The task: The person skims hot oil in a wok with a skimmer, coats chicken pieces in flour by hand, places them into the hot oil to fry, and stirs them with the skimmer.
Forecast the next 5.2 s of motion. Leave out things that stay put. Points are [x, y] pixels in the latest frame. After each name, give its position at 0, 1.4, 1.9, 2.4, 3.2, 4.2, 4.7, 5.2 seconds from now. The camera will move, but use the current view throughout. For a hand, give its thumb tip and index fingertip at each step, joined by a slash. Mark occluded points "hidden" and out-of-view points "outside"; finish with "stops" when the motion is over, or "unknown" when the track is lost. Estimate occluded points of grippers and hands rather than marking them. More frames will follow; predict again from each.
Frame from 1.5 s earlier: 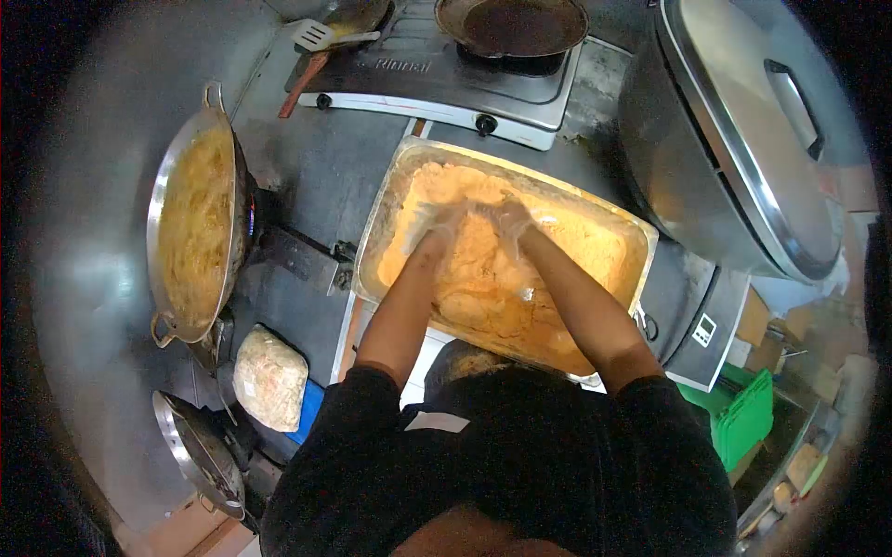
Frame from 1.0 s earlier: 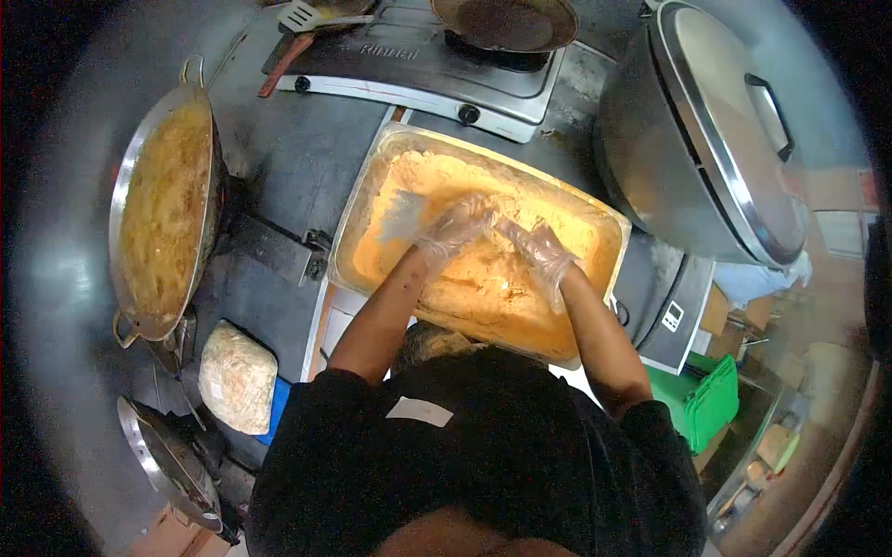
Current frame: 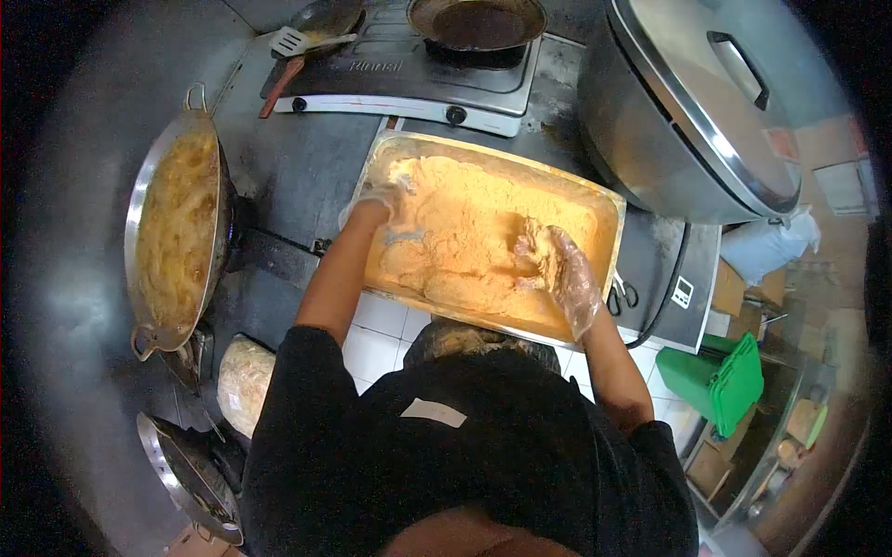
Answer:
bunch of flour-coated chicken pieces: [541, 251] [593, 239] [582, 212] [598, 218] [151, 375] hidden hidden hidden
left hand: [407, 210]/[396, 197] [480, 180]/[457, 163] [578, 217]/[565, 189] [473, 231]/[459, 212] [292, 432]/[289, 410] [300, 352]/[309, 338] [428, 232]/[426, 232] [447, 242]/[433, 245]
right hand: [565, 232]/[534, 227] [620, 214]/[587, 210] [624, 194]/[586, 185] [588, 218]/[578, 221] [138, 393]/[158, 353] [186, 231]/[209, 218] [475, 257]/[477, 253] [511, 262]/[516, 269]

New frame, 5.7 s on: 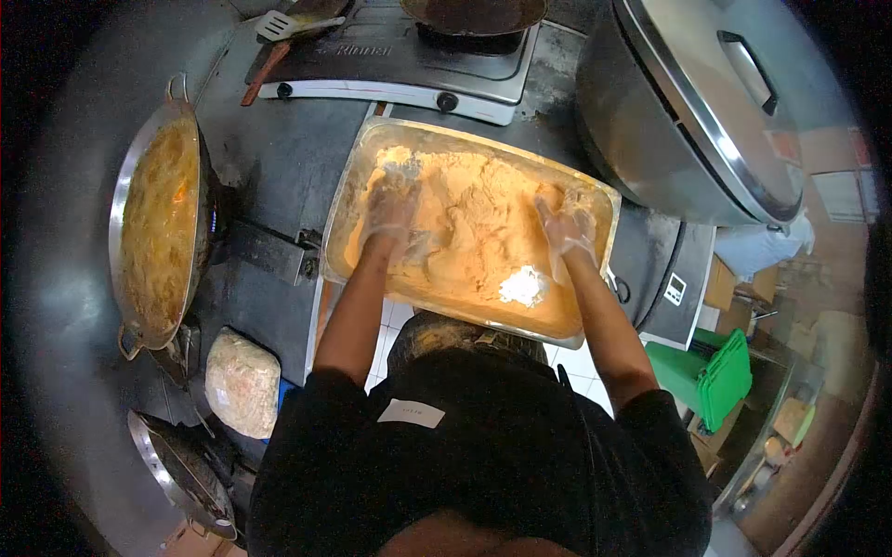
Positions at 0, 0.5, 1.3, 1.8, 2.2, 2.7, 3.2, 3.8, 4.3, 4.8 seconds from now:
bunch of flour-coated chicken pieces: hidden [521, 239] [540, 268] [563, 214] [583, 234] [591, 241] [582, 226] [549, 227] [529, 259] [377, 357]
left hand: [431, 184]/[423, 189] [440, 210]/[436, 206] [481, 204]/[468, 185] [556, 230]/[549, 199] [584, 255]/[577, 225] [542, 192]/[526, 180] [554, 216]/[550, 205] [501, 271]/[497, 253] [396, 307]/[392, 298] [302, 408]/[298, 398]
right hand: [530, 228]/[538, 203] [523, 223]/[516, 215] [569, 242]/[545, 246] [594, 201]/[576, 186] [604, 217]/[582, 211] [619, 217]/[594, 212] [638, 212]/[606, 205] [550, 202]/[533, 210] [549, 274]/[538, 262] [368, 374]/[387, 353]

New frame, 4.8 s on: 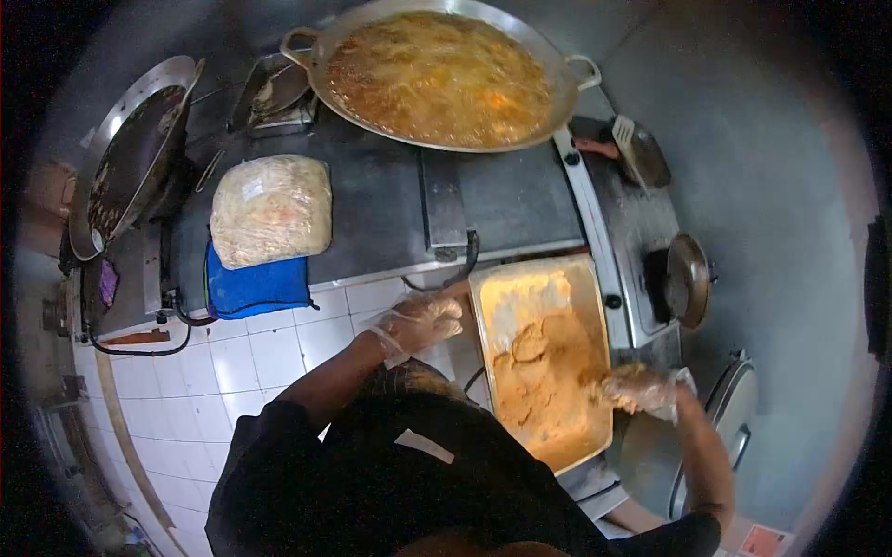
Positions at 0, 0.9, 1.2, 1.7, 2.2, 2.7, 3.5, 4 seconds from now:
bunch of flour-coated chicken pieces: [613, 386] [318, 58] hidden hidden hidden hidden hidden hidden
bunch of flour-coated chicken pieces: hidden hidden hidden hidden [609, 407] [596, 417] [605, 410] [625, 417]
left hand: [458, 327]/[454, 315] [294, 281]/[297, 272] [352, 270]/[357, 259] [565, 309]/[555, 303] [601, 352]/[590, 353] [593, 386]/[581, 370] [592, 386]/[591, 365] [626, 413]/[632, 397]
right hand: [607, 388]/[600, 386] [305, 14]/[321, 22] outside [546, 422]/[564, 399] [619, 402]/[611, 395] [605, 414]/[599, 418] [608, 428]/[597, 420] [622, 432]/[637, 427]

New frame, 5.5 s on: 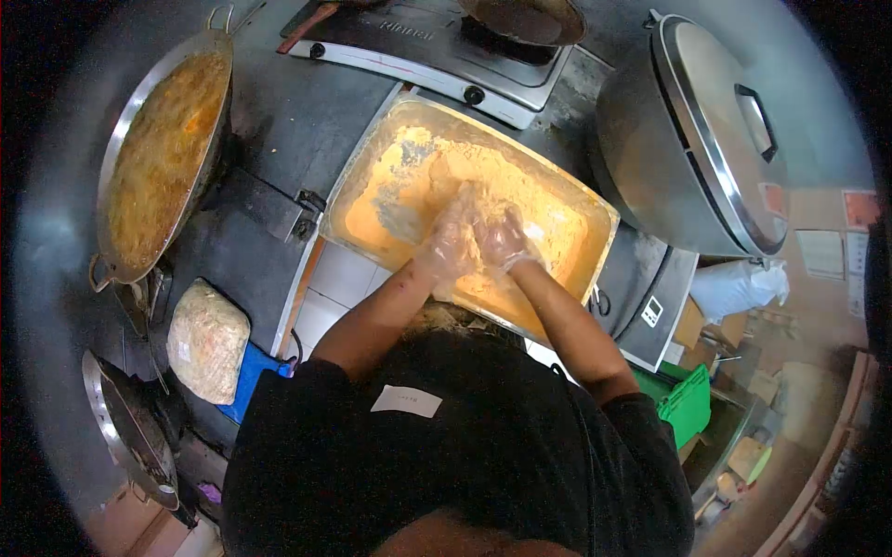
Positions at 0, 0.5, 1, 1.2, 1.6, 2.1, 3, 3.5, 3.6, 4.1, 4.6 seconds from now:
bunch of flour-coated chicken pieces: [481, 227] [507, 239] [488, 206] [495, 209] [478, 211] [516, 222] [554, 265] [583, 258] [594, 254] [594, 223] [578, 242]
left hand: [457, 196]/[483, 195] [489, 205]/[513, 223] [425, 198]/[462, 194] [424, 194]/[459, 190] [445, 188]/[485, 186] [488, 182]/[529, 187] [542, 228]/[539, 220] [523, 220]/[528, 183] [546, 239]/[564, 211] [565, 213]/[574, 209] [479, 178]/[464, 146]
right hand: [474, 225]/[478, 196] [504, 251]/[506, 227] [497, 193]/[506, 185] [509, 187]/[490, 190] [493, 196]/[502, 175] [532, 225]/[547, 202] [564, 246]/[551, 246] [605, 240]/[589, 237] [619, 241]/[605, 234] [644, 220]/[620, 207] [585, 220]/[576, 225]

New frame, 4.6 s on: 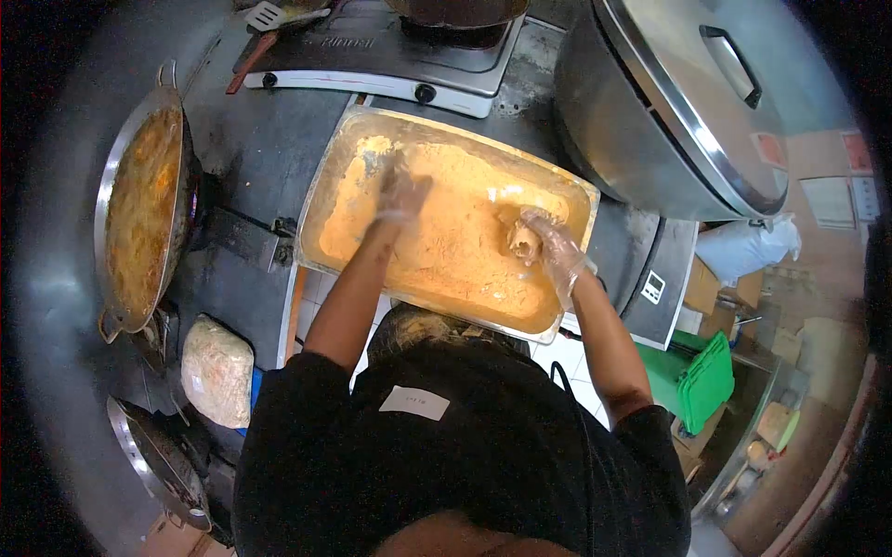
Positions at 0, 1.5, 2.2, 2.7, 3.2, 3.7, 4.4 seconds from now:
bunch of flour-coated chicken pieces: [524, 237] [512, 225] [484, 257] [489, 253] [492, 262] [517, 270] [74, 311]
left hand: [426, 180]/[405, 151] [499, 234]/[507, 202] [474, 262]/[479, 239] [490, 238]/[497, 236] [487, 242]/[498, 231] [330, 250]/[332, 241] [254, 410]/[251, 398]
right hand: [527, 212]/[521, 218] [544, 194]/[512, 200] [503, 223]/[487, 228] [519, 224]/[497, 229] [515, 227]/[502, 230] [535, 274]/[505, 271] [48, 326]/[60, 290]

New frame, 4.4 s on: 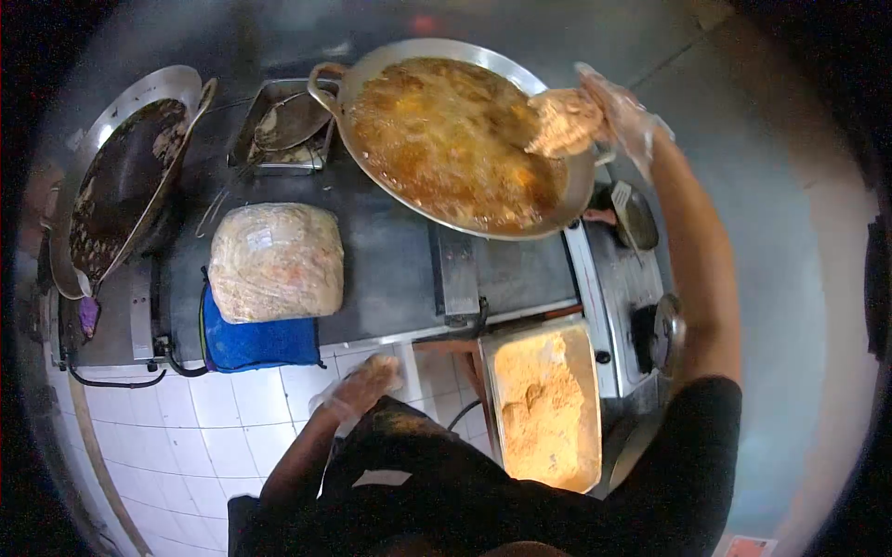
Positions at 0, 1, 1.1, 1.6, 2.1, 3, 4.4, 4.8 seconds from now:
left hand: [389, 381]/[393, 367] [495, 337]/[498, 336] [534, 343]/[533, 344] [620, 408]/[603, 414] [610, 416]/[600, 412] [616, 432]/[606, 430] [612, 432]/[604, 423] [596, 442]/[605, 434]
right hand: [587, 70]/[577, 89] [646, 314]/[638, 316] [608, 395]/[608, 395] [587, 429]/[595, 418] [632, 423]/[612, 418] [628, 463]/[620, 457] [609, 466]/[608, 457] [642, 465]/[639, 458]

